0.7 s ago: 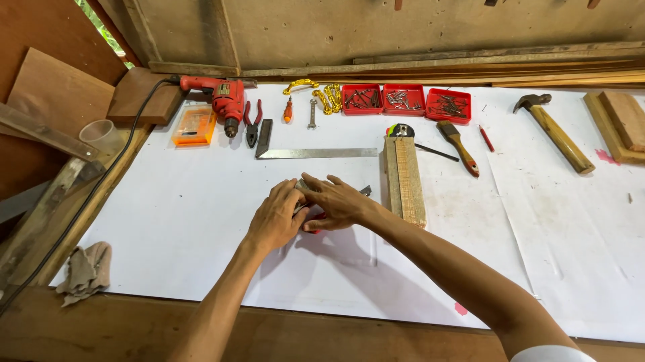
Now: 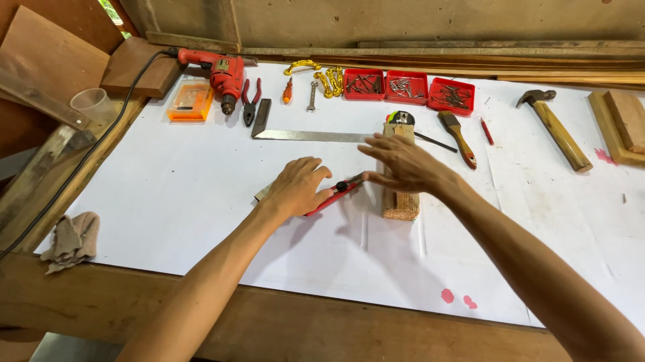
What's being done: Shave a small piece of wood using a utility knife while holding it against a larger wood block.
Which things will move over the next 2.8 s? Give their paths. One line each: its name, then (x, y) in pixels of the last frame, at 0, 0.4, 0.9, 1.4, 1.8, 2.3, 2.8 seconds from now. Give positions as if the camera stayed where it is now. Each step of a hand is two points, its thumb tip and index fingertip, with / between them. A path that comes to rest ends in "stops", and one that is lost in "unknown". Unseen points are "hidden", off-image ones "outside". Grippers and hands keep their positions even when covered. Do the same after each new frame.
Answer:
thin wooden strip: (402, 197) (402, 197) (445, 130) (514, 99) (347, 82) (160, 175) (105, 137)
left hand: (329, 192)/(326, 176) (398, 173)/(384, 152) (390, 179)/(382, 167) (390, 144)/(391, 138) (312, 129)/(307, 136) (218, 188)/(204, 176) (167, 172)/(159, 163)
right hand: (365, 177)/(360, 146) (413, 172)/(406, 158) (415, 182)/(401, 158) (431, 166)/(426, 133) (353, 151)/(340, 119) (247, 208)/(225, 159) (188, 185)/(175, 149)

